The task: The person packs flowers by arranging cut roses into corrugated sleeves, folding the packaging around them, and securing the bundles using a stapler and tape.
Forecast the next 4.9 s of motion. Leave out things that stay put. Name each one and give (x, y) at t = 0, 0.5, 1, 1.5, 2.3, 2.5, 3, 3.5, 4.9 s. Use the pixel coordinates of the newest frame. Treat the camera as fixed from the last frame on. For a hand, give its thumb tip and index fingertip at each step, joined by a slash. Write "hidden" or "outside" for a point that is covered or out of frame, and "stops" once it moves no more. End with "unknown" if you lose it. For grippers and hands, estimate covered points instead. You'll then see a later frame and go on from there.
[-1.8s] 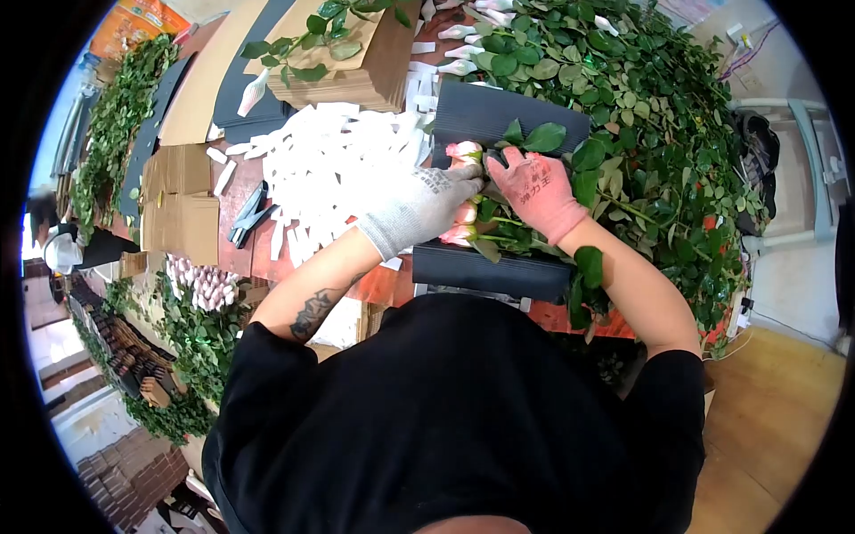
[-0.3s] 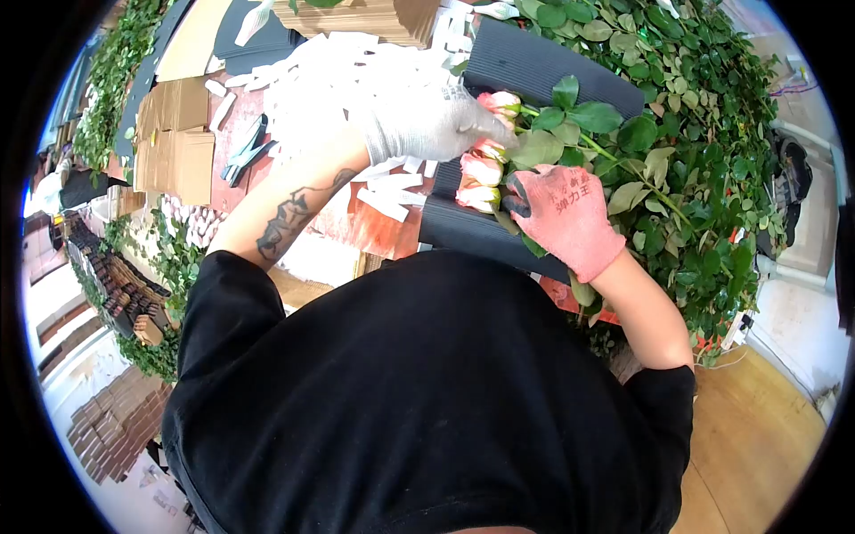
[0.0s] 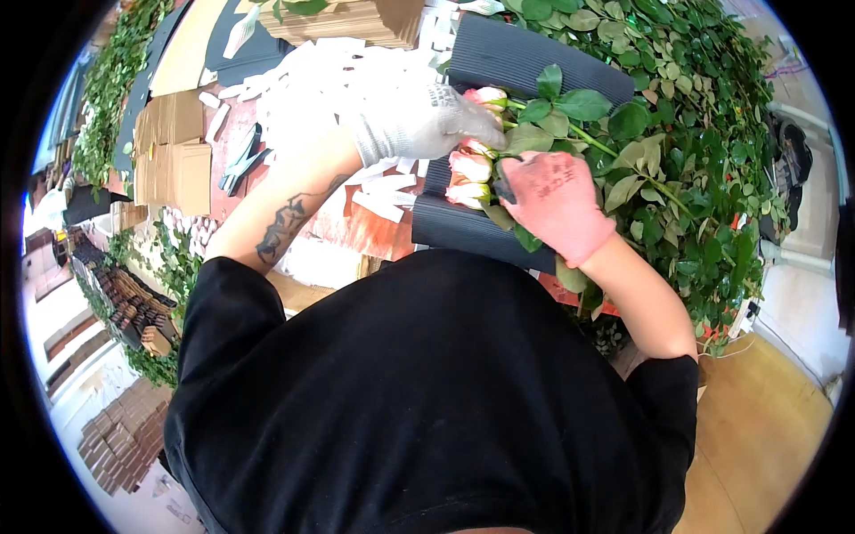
black corrugated sleeve: (514, 154) (514, 154) (514, 154) (514, 154) (514, 154) (514, 154) (514, 171) (528, 176) (525, 179)
small brown cardboard piece: (191, 179) (191, 179) (191, 179) (197, 182) (492, 155) (495, 155) (501, 166) (491, 188) (495, 190)
bunch of pink roses: (528, 150) (532, 142) (575, 165) (575, 165) (575, 165) (575, 165) (575, 165) (575, 165) (598, 187)
left hand: (464, 130)/(497, 139) (477, 172)/(482, 155) (195, 171)/(180, 170) (198, 209)/(186, 225) (444, 183)/(461, 142) (487, 197)/(512, 163) (486, 201)/(511, 168) (489, 213)/(526, 143) (486, 209)/(519, 147)
right hand: (511, 188)/(524, 176) (503, 201)/(507, 184) (594, 255)/(620, 203) (543, 231)/(567, 196) (525, 153)/(531, 163) (528, 157)/(535, 164) (564, 134)/(552, 103) (534, 204)/(539, 177) (682, 184)/(678, 174)

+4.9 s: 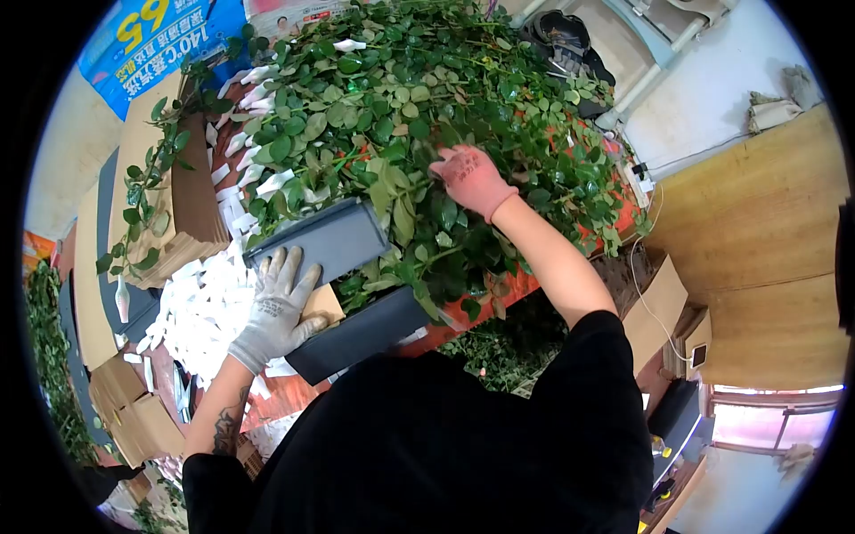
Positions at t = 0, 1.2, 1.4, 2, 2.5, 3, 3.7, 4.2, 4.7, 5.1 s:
black corrugated sleeve: (341, 280) (319, 275) (326, 270) (331, 271) (329, 261) (322, 274) (327, 267) stops
black plier stapler: (184, 391) (184, 391) (184, 391) (184, 391) (181, 389) (171, 400) (225, 366) (236, 361) (253, 333) (262, 319)
left hand: (323, 323)/(311, 268) (292, 299)/(292, 280) (297, 284)/(291, 276) (292, 285)/(285, 278) (188, 386)/(167, 370) (175, 397)/(164, 395) (237, 401)/(213, 377) (238, 406)/(230, 373) (234, 370)/(249, 336) (260, 354)/(260, 338)
right hand: (448, 173)/(441, 169) (351, 302)/(320, 294) (414, 269)/(387, 263) (325, 265)/(310, 241) (309, 264)/(309, 240) (312, 275)/(295, 243) (306, 275)/(300, 250) stops

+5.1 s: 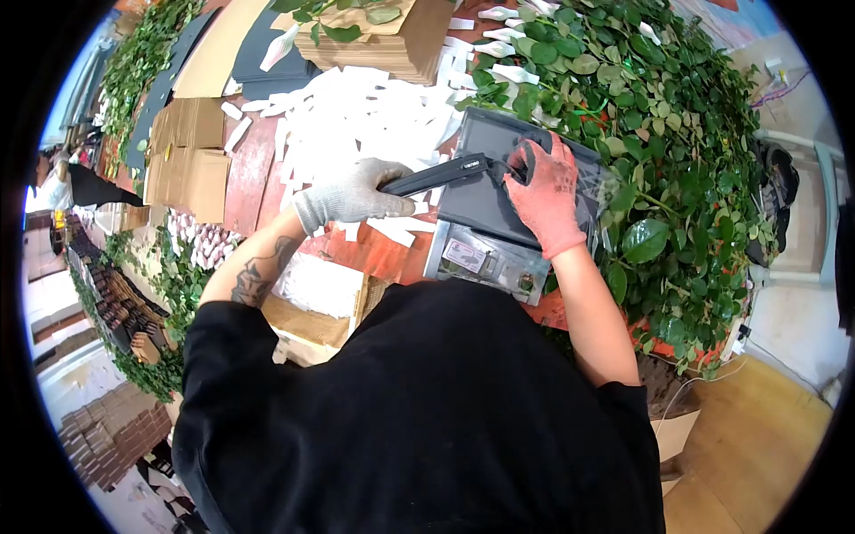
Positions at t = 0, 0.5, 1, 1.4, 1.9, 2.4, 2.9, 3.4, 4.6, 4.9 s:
black corrugated sleeve: (521, 180) (524, 181) (524, 181) (513, 184) (502, 177) (500, 176) (496, 176) (537, 183) (527, 189) (525, 188)
black plier stapler: (434, 176) (356, 188) (329, 168) (349, 90) (392, 93) (311, 196) (347, 192) (564, 223) (636, 217) (634, 218)
left hand: (413, 207)/(417, 192) (334, 206)/(355, 204) (321, 155)/(346, 121) (403, 100)/(394, 68) (420, 89)/(413, 64) (341, 214)/(340, 163) (372, 196)/(366, 158) (509, 283)/(558, 291) (555, 180)/(537, 173) (555, 182)/(537, 172)
right hand: (506, 175)/(521, 154) (435, 238)/(440, 174) (413, 230)/(406, 164) (499, 205)/(507, 172) (494, 203)/(493, 167) (490, 197)/(490, 169) (479, 196)/(492, 169) (564, 288)/(518, 214) (655, 253)/(644, 213) (648, 251)/(640, 208)

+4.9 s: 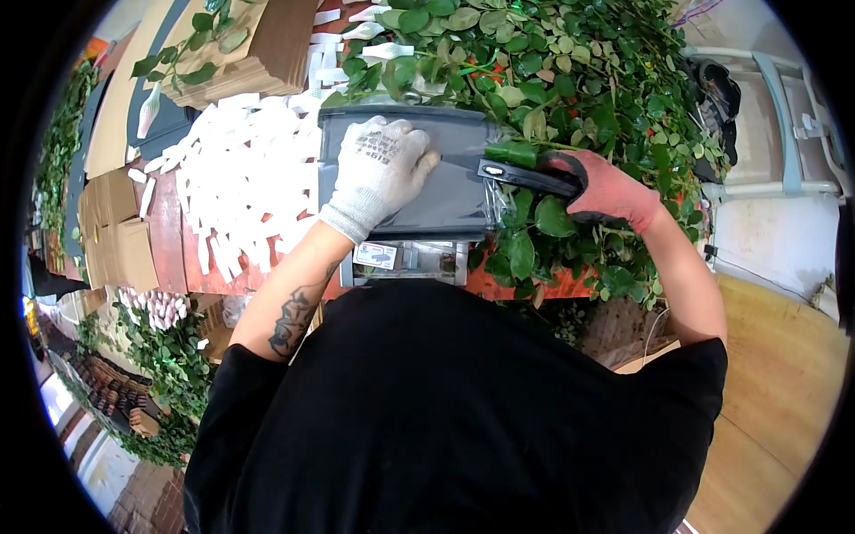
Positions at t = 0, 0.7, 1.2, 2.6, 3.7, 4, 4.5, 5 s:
black plier stapler: (529, 178) (572, 187) (191, 229) hidden (165, 246) stops
short clear tape strip: hidden hidden hidden (535, 453) (409, 155) hidden hidden hidden
long clear tape strip: hidden hidden hidden hidden hidden hidden (536, 441) (496, 468)
left hand: (433, 159)/(412, 154) (434, 160)/(412, 158) (228, 259)/(209, 219) (477, 418)/(502, 402) (384, 239)/(383, 191) (412, 192)/(415, 151) (531, 422)/(542, 404) (529, 454)/(521, 451)
right hand: (566, 205)/(548, 159) (613, 210)/(604, 174) (348, 369)/(307, 294) (540, 458)/(534, 457) (417, 153)/(423, 127) (481, 329)/(520, 290) (545, 446)/(542, 438) (438, 496)/(445, 496)

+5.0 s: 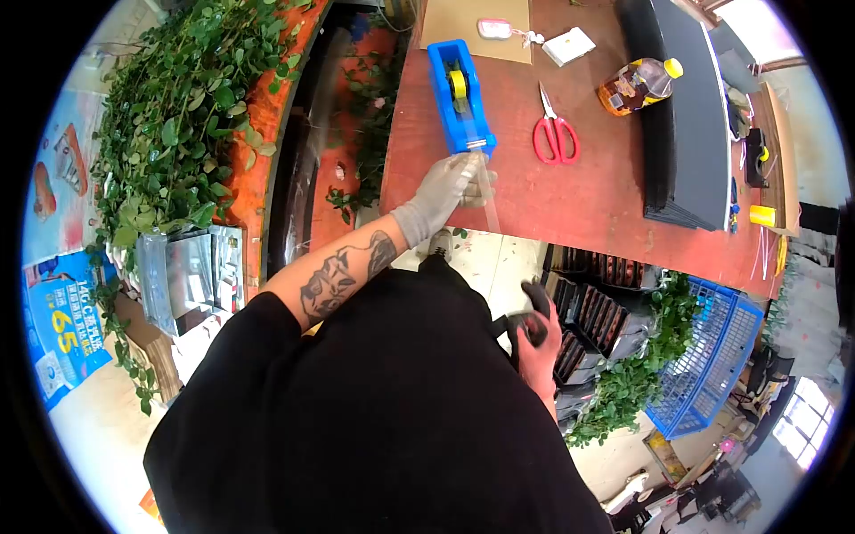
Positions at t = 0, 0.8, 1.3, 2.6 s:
black corrugated sleeve: (158, 280) (158, 280) (158, 280) (161, 254)
bunch of pink roses: (160, 200) (160, 200) (160, 200) (136, 181)
long clear tape strip: (492, 216) (197, 265) (176, 234) (159, 205)
left hand: (475, 154)/(485, 164) (145, 264)/(154, 254) (151, 221)/(158, 221) (161, 301)/(165, 295)
right hand: (515, 327)/(519, 317) (302, 272)/(288, 247) (192, 254)/(192, 241) (187, 196)/(185, 189)

